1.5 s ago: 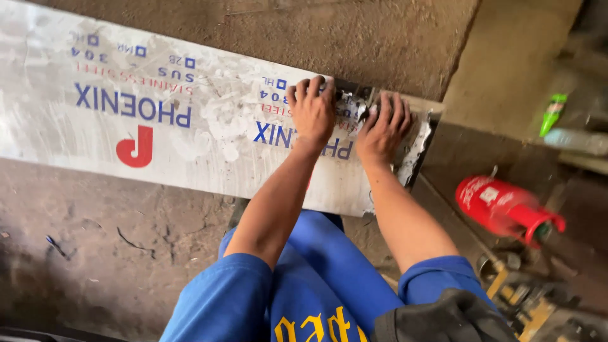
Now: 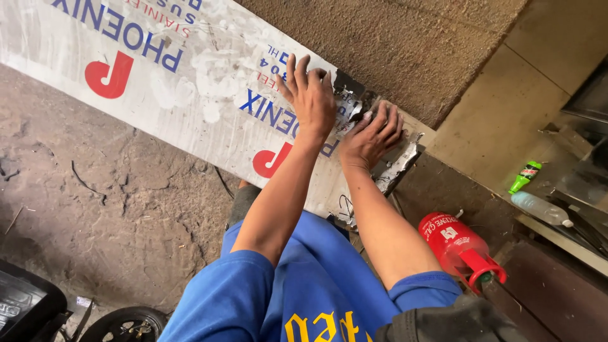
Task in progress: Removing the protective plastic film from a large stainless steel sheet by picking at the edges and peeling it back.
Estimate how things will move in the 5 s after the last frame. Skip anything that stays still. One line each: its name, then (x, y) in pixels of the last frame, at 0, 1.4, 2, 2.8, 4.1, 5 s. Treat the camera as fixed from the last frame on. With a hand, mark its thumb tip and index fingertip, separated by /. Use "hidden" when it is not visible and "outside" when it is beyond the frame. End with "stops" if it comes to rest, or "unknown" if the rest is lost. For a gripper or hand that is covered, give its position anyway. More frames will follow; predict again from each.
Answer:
white printed protective film: (204, 85) (205, 87) (235, 94) (215, 91) (214, 81) (211, 80)
left hand: (328, 75)/(322, 77) (333, 73)/(324, 73) (330, 86)/(322, 81) (323, 80)/(337, 82) (330, 68)/(326, 62) (324, 72)/(331, 71)

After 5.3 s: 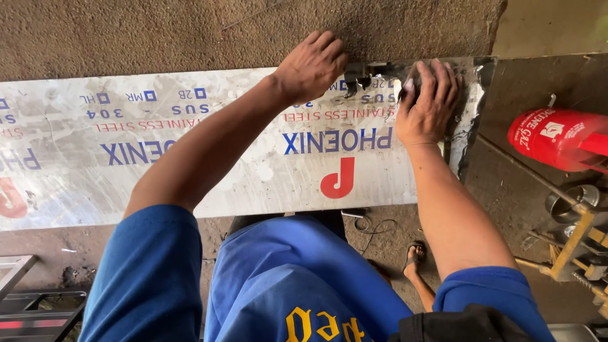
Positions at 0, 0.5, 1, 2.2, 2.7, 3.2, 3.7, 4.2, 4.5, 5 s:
white printed protective film: (255, 147) (258, 150) (259, 150) (220, 153) (311, 149) (343, 149) (352, 144) (258, 134) (235, 152) (246, 153)
left hand: (345, 68)/(333, 65) (336, 81)/(343, 64) (334, 72)/(333, 60) (339, 85)/(333, 81) (331, 75)/(319, 80) (356, 81)/(347, 77) (356, 80)/(349, 74) (335, 89)/(337, 86) (335, 95)/(337, 86) (330, 78)/(337, 70)
right hand: (415, 91)/(420, 64) (415, 91)/(421, 64) (415, 90)/(421, 63) (412, 90)/(422, 67) (407, 93)/(423, 69) (403, 92)/(421, 68) (402, 91)/(423, 66) (400, 95)/(416, 75) (409, 94)/(421, 67) (415, 95)/(423, 72)

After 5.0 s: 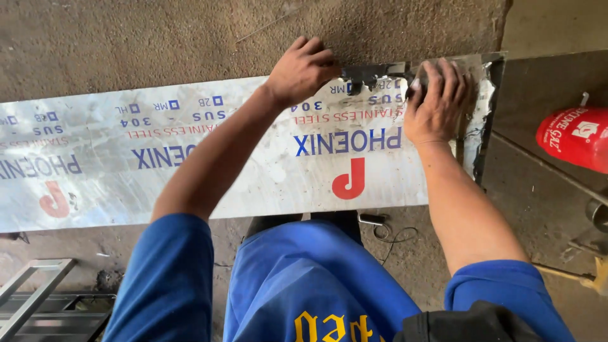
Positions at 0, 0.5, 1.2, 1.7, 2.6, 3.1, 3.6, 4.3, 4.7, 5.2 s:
white printed protective film: (257, 152) (259, 149) (257, 149) (251, 149) (255, 146) (253, 148) (248, 142) (249, 145) (257, 146) (246, 147)
left hand: (335, 77)/(341, 69) (329, 75)/(334, 68) (328, 74)/(331, 70) (330, 82)/(335, 66) (326, 76)/(330, 62) (319, 77)/(323, 70) (321, 90)/(316, 90) (316, 71)/(307, 70) (312, 86)/(309, 79) (303, 73)/(305, 69)

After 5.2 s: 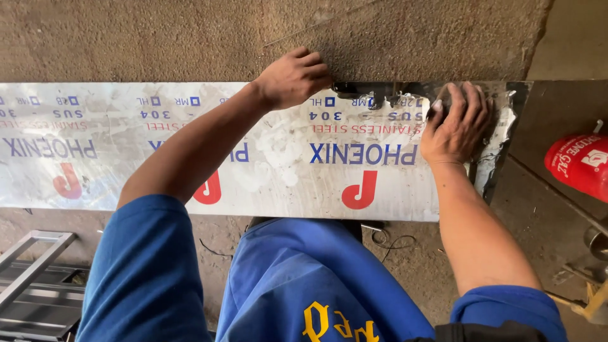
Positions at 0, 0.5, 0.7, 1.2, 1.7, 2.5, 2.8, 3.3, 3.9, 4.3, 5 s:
left hand: (326, 85)/(328, 81) (319, 94)/(325, 80) (331, 93)/(336, 84) (328, 97)/(319, 98) (328, 89)/(320, 85) (311, 85)/(313, 80) (311, 80)/(302, 86) (308, 83)/(309, 86) (310, 94)/(316, 86) (299, 94)/(302, 90) (295, 90)/(298, 87)

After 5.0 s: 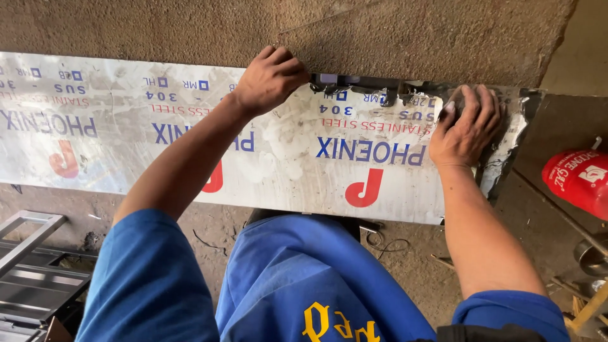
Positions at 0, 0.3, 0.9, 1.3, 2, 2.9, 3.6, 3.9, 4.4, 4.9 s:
left hand: (307, 80)/(310, 77) (303, 73)/(303, 70) (294, 83)/(297, 67) (293, 79)/(303, 71) (289, 79)/(297, 76) (292, 82)/(290, 83) (296, 85)/(302, 67) (297, 78)/(299, 72) (293, 101)/(292, 98) (280, 73)/(289, 71)

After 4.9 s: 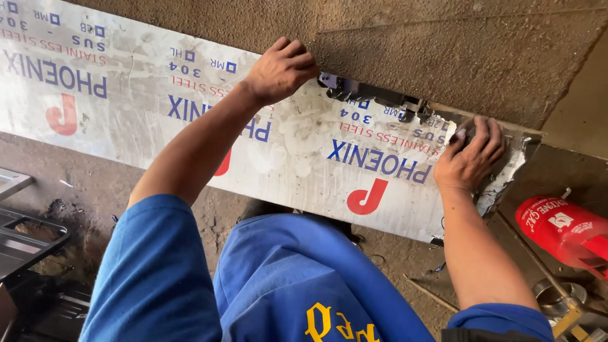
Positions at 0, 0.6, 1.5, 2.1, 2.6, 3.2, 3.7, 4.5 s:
white printed protective film: (271, 133) (276, 134) (268, 133) (263, 130) (267, 132) (264, 129) (264, 130) (210, 125)
left hand: (310, 71)/(318, 71) (296, 87)/(297, 86) (299, 85)/(295, 80) (293, 69)/(299, 61) (282, 76)/(282, 65) (283, 74)/(277, 74) (280, 69)/(284, 69) (165, 78)/(147, 76)
right hand: (464, 138)/(477, 119) (464, 138)/(479, 118) (463, 137)/(477, 118) (461, 138)/(477, 118) (463, 136)/(477, 117) (462, 139)/(477, 118) (462, 137)/(477, 118) (338, 88)/(344, 83)

